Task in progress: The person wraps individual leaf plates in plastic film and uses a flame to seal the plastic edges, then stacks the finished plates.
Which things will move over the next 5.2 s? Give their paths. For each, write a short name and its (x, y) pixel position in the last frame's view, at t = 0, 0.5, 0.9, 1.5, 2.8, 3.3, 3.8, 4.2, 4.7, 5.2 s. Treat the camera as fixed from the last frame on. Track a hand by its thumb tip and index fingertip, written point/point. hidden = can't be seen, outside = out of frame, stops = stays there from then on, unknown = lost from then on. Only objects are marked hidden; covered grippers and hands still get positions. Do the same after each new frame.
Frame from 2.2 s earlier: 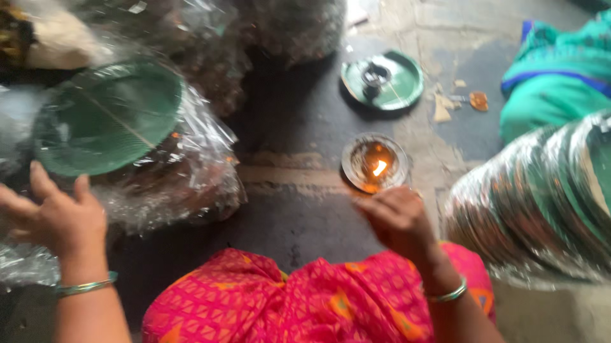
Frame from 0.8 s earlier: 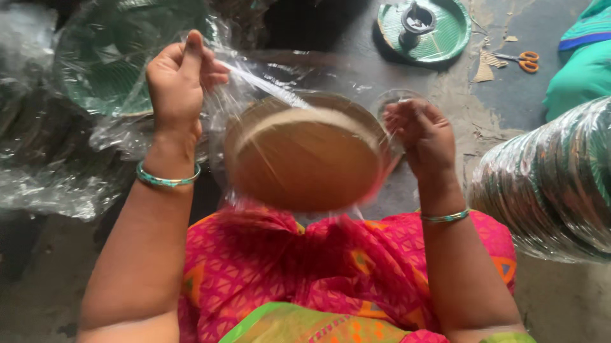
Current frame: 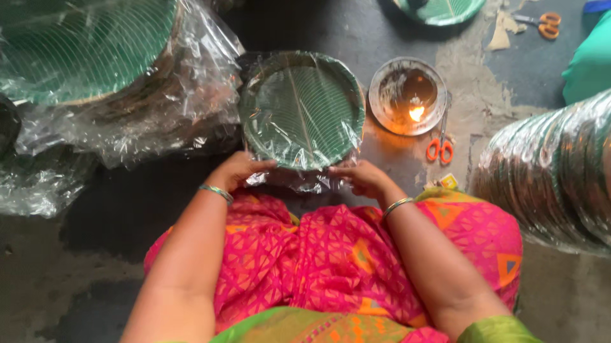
green leaf plate pack in plastic film: (303, 111) (324, 174) (363, 39) (328, 154) (322, 173) (342, 158) (322, 153) (309, 114) (310, 123) (379, 74)
left hand: (273, 163)/(273, 159) (233, 169)/(224, 183) (262, 72)/(255, 75) (306, 86)/(299, 90) (231, 103)/(253, 111) (312, 157)/(290, 137) (291, 144)/(273, 109) (311, 176)/(307, 143) (264, 175)/(263, 170) (280, 72)/(275, 76)
right hand: (334, 170)/(336, 176) (432, 190)/(432, 188) (381, 119)/(376, 129) (385, 124)/(386, 125) (309, 127)/(310, 121) (408, 122)/(406, 127) (395, 147)/(402, 137) (379, 127)/(380, 117) (363, 168)/(366, 174) (409, 121)/(403, 120)

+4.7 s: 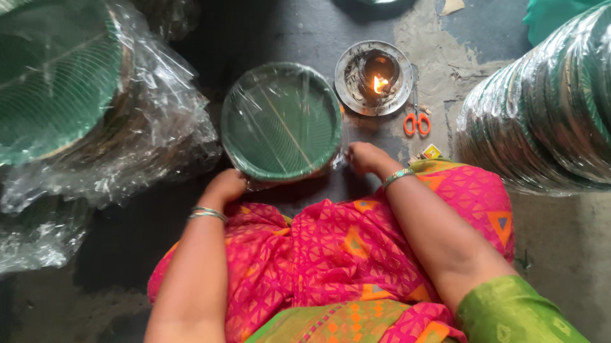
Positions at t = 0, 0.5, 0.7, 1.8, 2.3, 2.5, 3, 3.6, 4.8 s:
green leaf plate pack in plastic film: (282, 122) (324, 60) (286, 125) (308, 149) (306, 151) (324, 141) (310, 130) outside hidden
green leaf plate pack in plastic film: (48, 81) (48, 81) (48, 81) (48, 81) (48, 81) (48, 81) (48, 81) hidden (128, 33)
left hand: (248, 184)/(247, 179) (211, 86)/(208, 91) (209, 99)/(209, 95) (264, 92)/(263, 93) (270, 79)/(276, 86) (272, 126)/(263, 136) (267, 132)/(244, 93) (428, 121)/(447, 66) (19, 46)/(29, 39)
right hand: (345, 153)/(349, 158) (368, 98)/(362, 98) (361, 108)/(359, 109) (335, 118)/(327, 114) (326, 106)/(329, 103) (373, 87)/(370, 91) (373, 109)/(369, 102) outside (309, 138)/(299, 107)

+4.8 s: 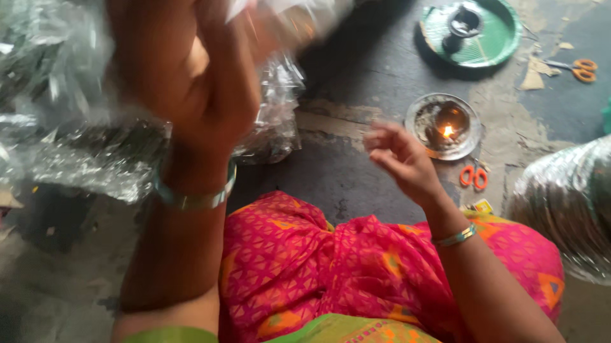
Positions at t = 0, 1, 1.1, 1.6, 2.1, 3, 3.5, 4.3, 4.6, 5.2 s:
green leaf plate pack in plastic film: (263, 24) (349, 119) (351, 119) (349, 113) (412, 210) (366, 163) (366, 156) (349, 172) (374, 162) (358, 157)
left hand: (223, 10)/(231, 8) (275, 173)/(265, 172) (289, 143)/(266, 136) (314, 147)/(314, 150) (292, 84)/(287, 82) (360, 86)/(354, 89) (366, 82)/(364, 84) (271, 95)/(290, 104) (302, 126)/(307, 143) (322, 140)/(305, 126)
right hand: (374, 155)/(372, 125) (404, 181)/(413, 175) (389, 157)/(413, 144) (396, 152)/(393, 154) (434, 138)/(433, 144) (429, 128)/(432, 124) (432, 129)/(438, 125) (317, 128)/(313, 121) (447, 112)/(444, 113) (436, 128)/(435, 130)

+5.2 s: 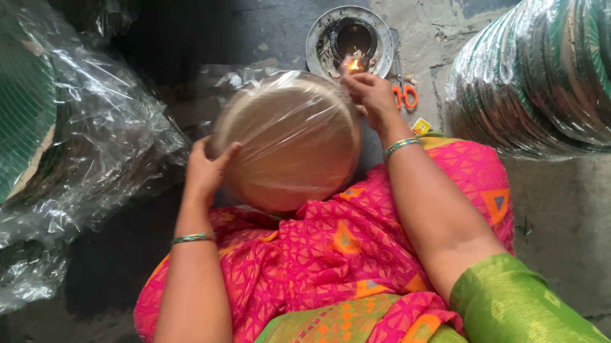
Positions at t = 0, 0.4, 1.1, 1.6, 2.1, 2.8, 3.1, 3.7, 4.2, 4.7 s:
green leaf plate pack in plastic film: (286, 142) (252, 152) (259, 123) (290, 127) (282, 145) (281, 149) (291, 163) (307, 137) (290, 114) outside
left hand: (238, 147)/(218, 136) (234, 180)/(183, 161) (228, 186)/(221, 184) (123, 110)/(126, 111) (207, 120)/(205, 122) (201, 103)/(201, 109) (259, 107)/(258, 104) (257, 148)/(247, 143) (258, 134)/(208, 93) (554, 136)/outside
right hand: (347, 80)/(347, 82) (324, 111)/(324, 100) (332, 149)/(332, 148) (346, 88)/(334, 95) (320, 94)/(322, 94) (328, 113)/(320, 98) (294, 114)/(286, 114) (352, 78)/(352, 78) (362, 149)/(358, 119) outside

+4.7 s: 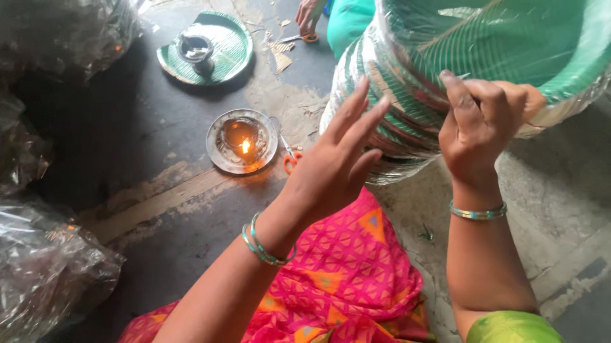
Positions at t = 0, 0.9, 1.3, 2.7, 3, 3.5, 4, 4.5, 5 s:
green leaf plate pack in plastic film: outside outside outside (177, 198) (178, 223) (117, 142) (223, 217) (240, 209) (208, 245)
left hand: (380, 153)/(385, 95) outside outside (170, 269)/(174, 264) (125, 299)/(124, 297) (47, 237)/(57, 239) (147, 189)/(143, 194) (176, 166)/(172, 170) (132, 215)/(130, 219)
right hand: (450, 88)/(437, 76) (228, 240)/(211, 246) (220, 228)/(207, 201) (245, 213)/(245, 214) (253, 199)/(253, 191) (211, 167)/(215, 174) (230, 165)/(235, 168) (262, 146)/(267, 141) (159, 208)/(158, 198)

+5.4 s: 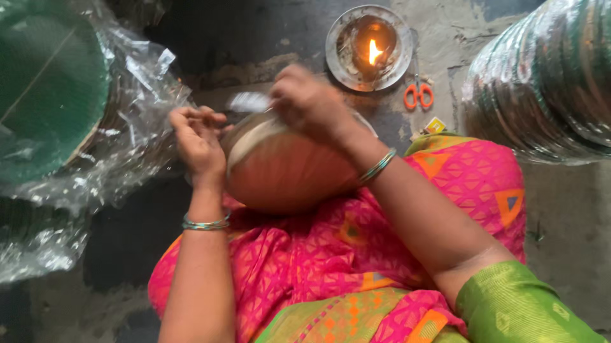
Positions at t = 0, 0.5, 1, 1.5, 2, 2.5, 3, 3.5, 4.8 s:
green leaf plate pack in plastic film: (291, 160) (312, 143) (277, 143) (268, 120) (291, 173) (270, 112) (320, 138) (292, 140) (306, 108)
left hand: (202, 116)/(206, 112) (266, 149)/(244, 132) (246, 164)/(213, 135) (231, 177)/(205, 148) (164, 181)/(163, 187) (182, 97)/(183, 100) (257, 106)/(251, 109) (214, 82)/(216, 90) (266, 125)/(228, 80)
right hand: (280, 105)/(283, 99) (370, 77)/(370, 83) (336, 125)/(339, 112) (334, 142)/(340, 140) (403, 157)/(409, 156) (348, 85)/(343, 91) (369, 84)/(374, 80) (337, 112)/(331, 103) (382, 114)/(365, 106)

